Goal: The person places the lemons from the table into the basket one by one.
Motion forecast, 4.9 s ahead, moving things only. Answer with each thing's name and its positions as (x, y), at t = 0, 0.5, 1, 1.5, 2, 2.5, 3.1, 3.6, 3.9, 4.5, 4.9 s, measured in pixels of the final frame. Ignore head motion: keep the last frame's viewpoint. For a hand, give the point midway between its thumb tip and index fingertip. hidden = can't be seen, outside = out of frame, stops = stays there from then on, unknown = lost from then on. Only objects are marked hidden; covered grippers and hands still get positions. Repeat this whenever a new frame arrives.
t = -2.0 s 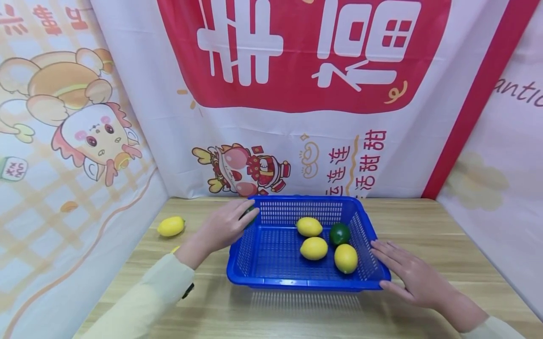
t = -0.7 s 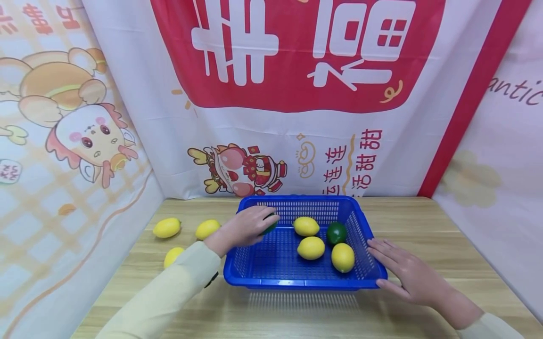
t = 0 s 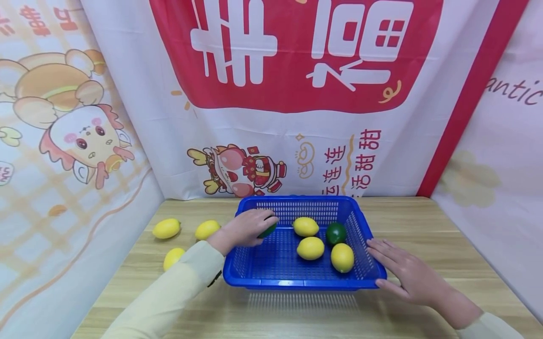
dark green lime: (265, 227) (263, 228) (280, 243) stops
left hand: (269, 230) (269, 230) (267, 229) (262, 226) (240, 217) (218, 220) (195, 232) (185, 242) (181, 244) (181, 259) (183, 262)

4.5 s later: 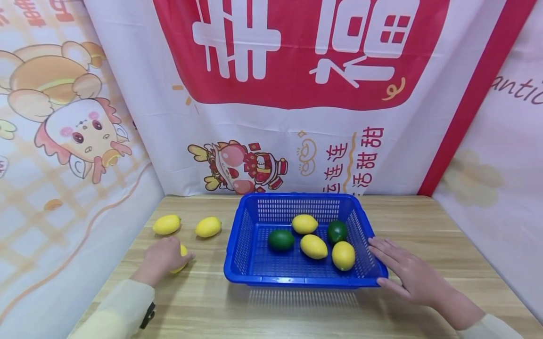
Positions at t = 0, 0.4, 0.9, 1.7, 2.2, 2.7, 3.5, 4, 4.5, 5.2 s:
yellow lemon: (177, 258) (178, 257) (179, 256) (178, 250) (179, 237) (181, 224) (189, 212) (205, 207) (226, 202) (254, 205)
left hand: (182, 255) (183, 258) (181, 259) (180, 246) (181, 234) (181, 222) (188, 206) (205, 202) (231, 197) (257, 203)

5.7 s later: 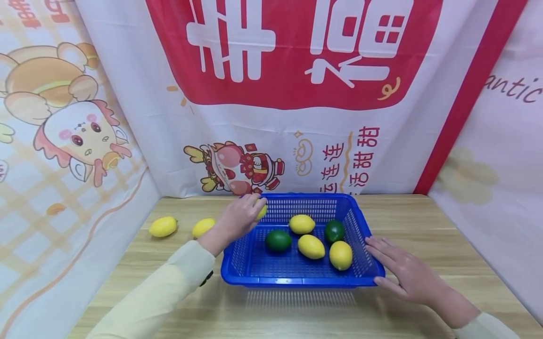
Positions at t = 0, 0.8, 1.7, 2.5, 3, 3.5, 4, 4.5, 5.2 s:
yellow lemon: (256, 211) (264, 221) (273, 225) stops
left hand: (260, 210) (268, 222) (265, 224) (264, 223) (254, 214) (231, 205) (218, 209) (213, 214) (212, 222)

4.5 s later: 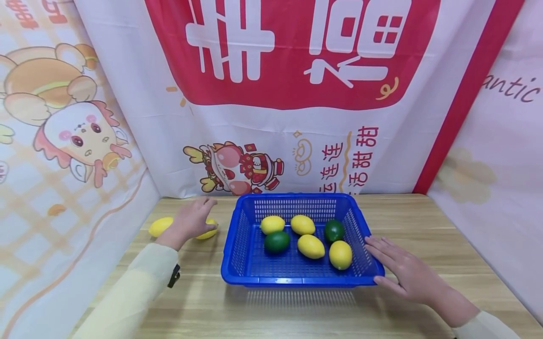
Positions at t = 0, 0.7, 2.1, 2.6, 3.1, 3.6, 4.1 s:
yellow lemon: (205, 229) (205, 229) (208, 228) (207, 228) (207, 224) (205, 220) (203, 213)
left hand: (213, 214) (212, 222) (211, 224) (212, 226) (212, 223) (209, 218) (206, 210)

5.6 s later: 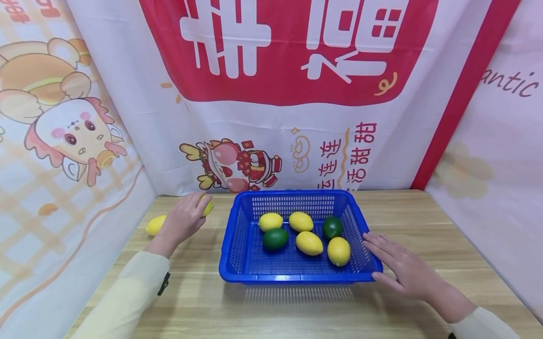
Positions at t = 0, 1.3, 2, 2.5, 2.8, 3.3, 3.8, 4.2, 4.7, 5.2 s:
yellow lemon: (202, 207) (227, 207) (249, 212) (255, 219) (257, 221) (259, 223) (259, 225) (258, 227) (258, 254) (258, 254)
left hand: (205, 204) (231, 205) (253, 214) (260, 220) (262, 223) (263, 225) (262, 226) (261, 226) (259, 224) (255, 220)

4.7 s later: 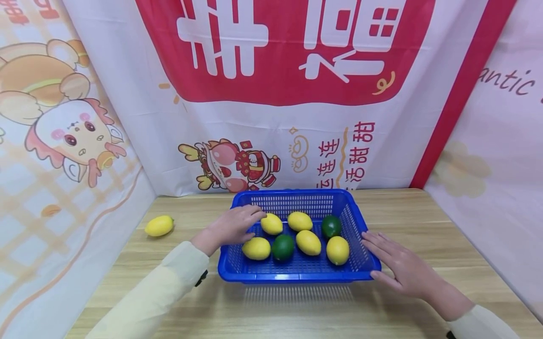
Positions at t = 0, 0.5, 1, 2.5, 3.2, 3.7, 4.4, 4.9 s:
left hand: (258, 224) (254, 221) (238, 213) (171, 209) (165, 219) (163, 220) stops

